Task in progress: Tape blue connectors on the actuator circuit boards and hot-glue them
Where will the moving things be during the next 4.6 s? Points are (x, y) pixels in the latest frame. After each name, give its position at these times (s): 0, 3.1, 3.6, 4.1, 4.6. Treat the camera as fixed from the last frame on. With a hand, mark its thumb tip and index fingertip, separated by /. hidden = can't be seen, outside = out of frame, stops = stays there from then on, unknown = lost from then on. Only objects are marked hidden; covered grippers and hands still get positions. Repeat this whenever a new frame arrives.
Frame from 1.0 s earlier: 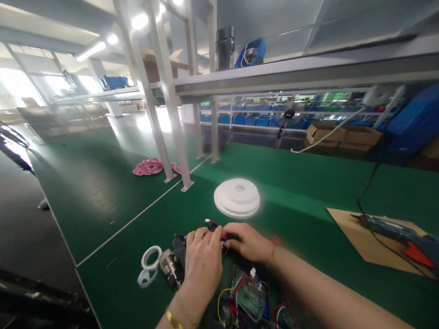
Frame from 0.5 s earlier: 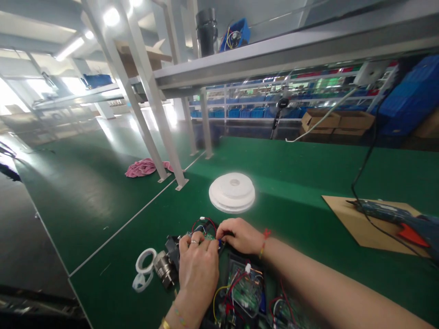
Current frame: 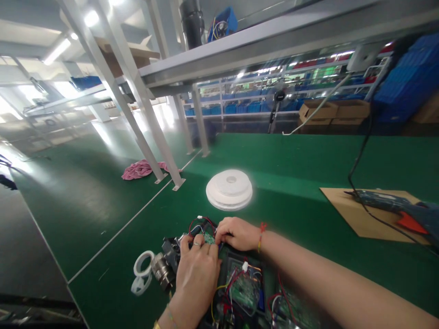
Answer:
blue hot glue gun with red trigger: (405, 207) (397, 214) outside hidden hidden
right hand: (222, 238)/(216, 247) (428, 221)/(429, 223) outside unknown

